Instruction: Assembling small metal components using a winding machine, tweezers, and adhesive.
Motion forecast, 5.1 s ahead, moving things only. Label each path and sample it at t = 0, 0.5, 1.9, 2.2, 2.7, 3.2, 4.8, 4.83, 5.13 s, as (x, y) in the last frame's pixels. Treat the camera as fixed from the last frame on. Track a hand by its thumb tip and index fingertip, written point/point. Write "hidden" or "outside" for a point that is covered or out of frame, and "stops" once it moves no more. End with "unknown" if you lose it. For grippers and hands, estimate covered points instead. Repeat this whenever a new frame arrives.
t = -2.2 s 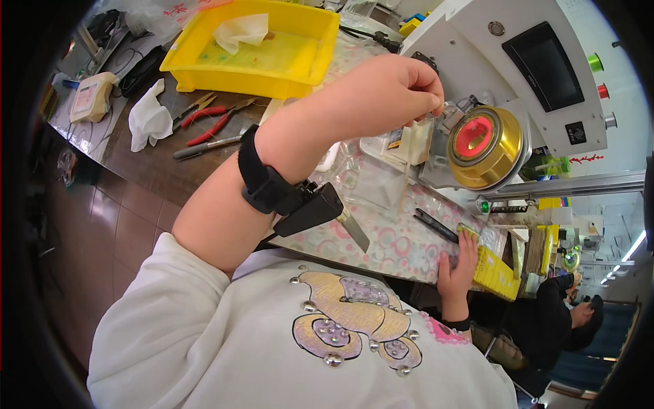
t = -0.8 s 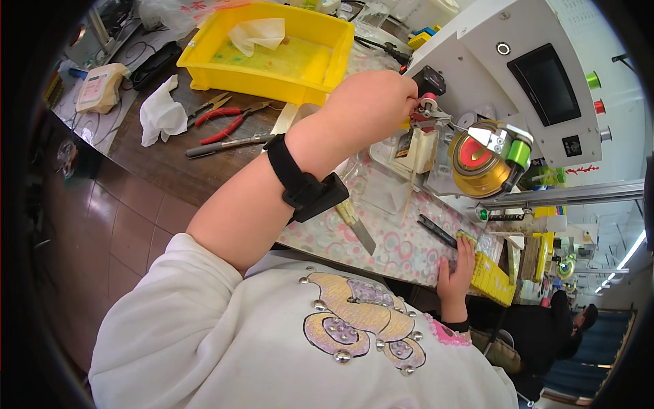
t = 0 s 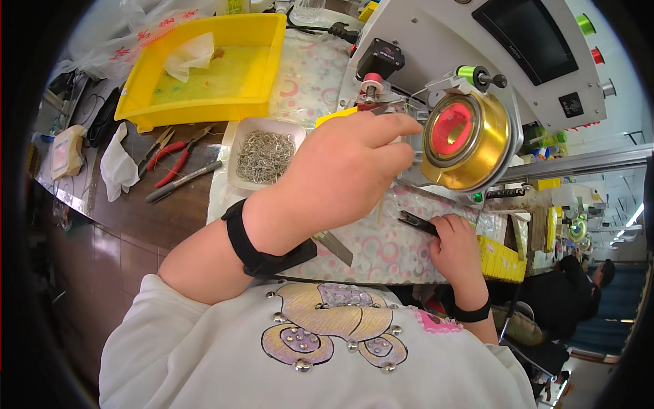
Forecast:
black thread snips: (420, 224) (507, 257) (462, 98) (450, 89) (464, 85) (476, 81) (432, 234) stops
left hand: (391, 161)/(396, 160) (390, 169)/(401, 162) (401, 161)/(407, 151) (401, 161)/(407, 151) (402, 159)/(406, 150) (401, 156)/(404, 146) (217, 21)/(260, 2) (229, 17)/(272, 2) (347, 85)/(351, 76)
right hand: (439, 240)/(436, 220) (487, 261)/(501, 253) (483, 115)/(492, 79) (459, 114)/(467, 83) unknown

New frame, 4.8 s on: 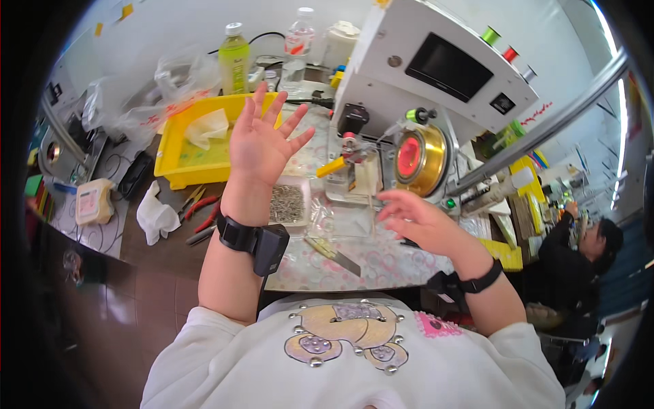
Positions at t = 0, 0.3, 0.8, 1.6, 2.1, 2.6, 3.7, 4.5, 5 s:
small white glue bottle with blue tip: (521, 178) (521, 178) (521, 178) (521, 178) (521, 178) (523, 179) (462, 171) (458, 166) (459, 164)
left hand: (245, 102)/(272, 90) (333, 145)/(334, 137) (342, 176)/(333, 174) (367, 147)/(368, 141) (358, 166)/(361, 162) (359, 165)/(364, 164) unknown
right hand: (390, 225)/(381, 198) (386, 159)/(380, 160) (381, 146)/(377, 149) (379, 145)/(375, 147) (372, 173)/(366, 180) (526, 187)/(536, 185) (474, 185)/(476, 157) (483, 181)/(473, 151) (487, 177)/(473, 147)

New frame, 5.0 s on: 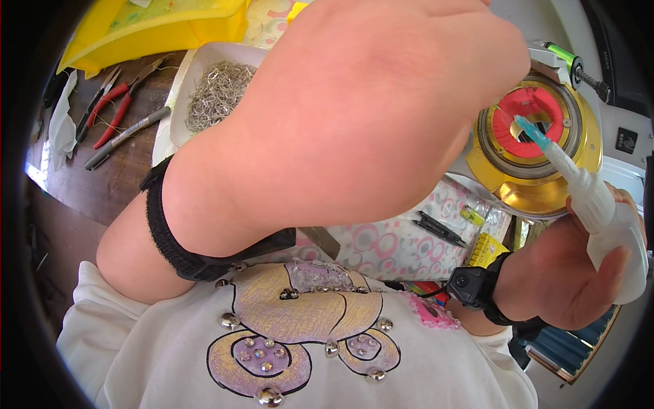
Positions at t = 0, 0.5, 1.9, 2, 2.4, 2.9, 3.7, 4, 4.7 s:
small white glue bottle with blue tip: (601, 215) (603, 216) (603, 213) (602, 212) (610, 262) (590, 332) (578, 358) (588, 266) (580, 214)
left hand: (361, 80)/(377, 79) (351, 76)/(365, 72) (400, 61)/(420, 58) (399, 62)/(420, 59) (435, 67)/(460, 70) (430, 59)/(447, 62) (457, 62)/(481, 52) (443, 63)/(457, 60) (444, 57)/(461, 58)
right hand: (614, 276)/(627, 208) (611, 275)/(622, 212) (617, 249)/(623, 204) (615, 244)/(623, 199) (622, 292)/(625, 250) (594, 344)/(603, 321) (579, 356)/(587, 344) (594, 255)/(590, 256) (586, 213)/(588, 212)

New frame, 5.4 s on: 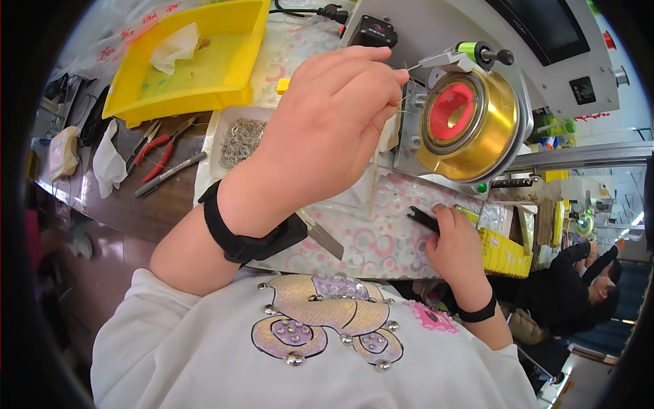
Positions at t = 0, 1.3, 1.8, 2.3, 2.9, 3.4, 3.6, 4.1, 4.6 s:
black thread snips: (426, 220) (548, 160) (490, 142) hidden hidden (408, 211) (409, 215) (422, 221) (422, 221)
left hand: (377, 103)/(385, 100) (381, 115)/(386, 107) (385, 114)/(386, 105) (376, 112)/(388, 93) (380, 97)/(387, 81) (383, 87)/(388, 73) (387, 97)/(393, 80) (366, 104)/(380, 81) unknown
right hand: (437, 237)/(437, 217) (580, 187)/(580, 181) (540, 206)/(538, 169) (473, 217)/(475, 205) (427, 221)/(428, 212) (422, 221)/(423, 210) (420, 226)/(425, 217) (435, 209)/(436, 169) unknown

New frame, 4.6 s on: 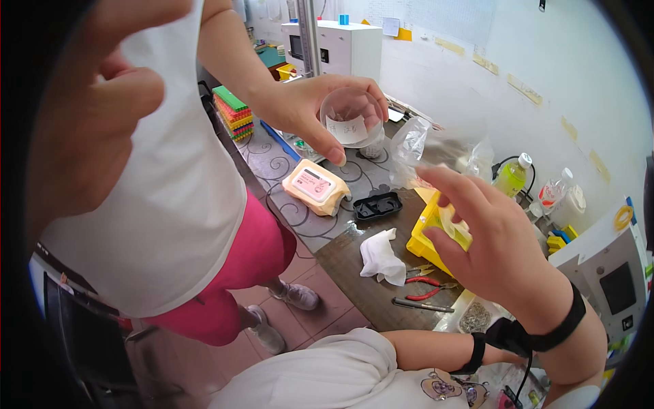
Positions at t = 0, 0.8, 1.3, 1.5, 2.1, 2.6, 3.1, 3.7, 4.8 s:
left hand: (346, 156)/(388, 113) (353, 217)/(416, 164) (374, 290)/(462, 206) (364, 283)/(447, 226) (371, 306)/(444, 243) (366, 301)/(450, 228) (540, 332)/(547, 332) (531, 324)/(535, 325) (523, 312)/(532, 306)
right hand: (442, 234)/(428, 176) (410, 209)/(398, 191) (434, 272)/(429, 249) (431, 282)/(428, 267) (438, 292)/(433, 270) (457, 299)/(456, 269) unknown

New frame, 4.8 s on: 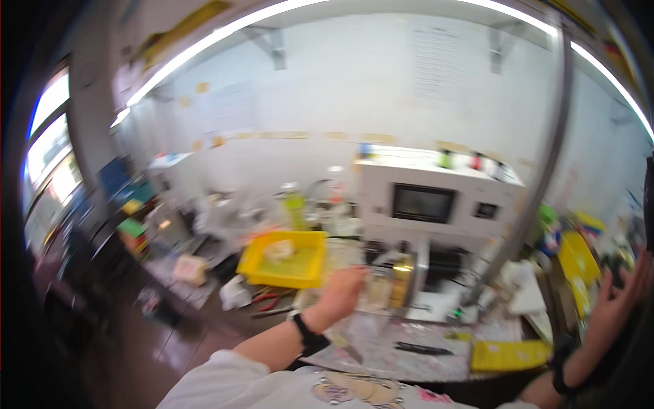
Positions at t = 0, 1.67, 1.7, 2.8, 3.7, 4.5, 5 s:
left hand: (351, 285)/(355, 278) (338, 276)/(340, 274) (340, 275)/(343, 274) (355, 279)/(356, 270) (356, 280)/(358, 275) (350, 282)/(353, 279) (346, 281)/(349, 279)

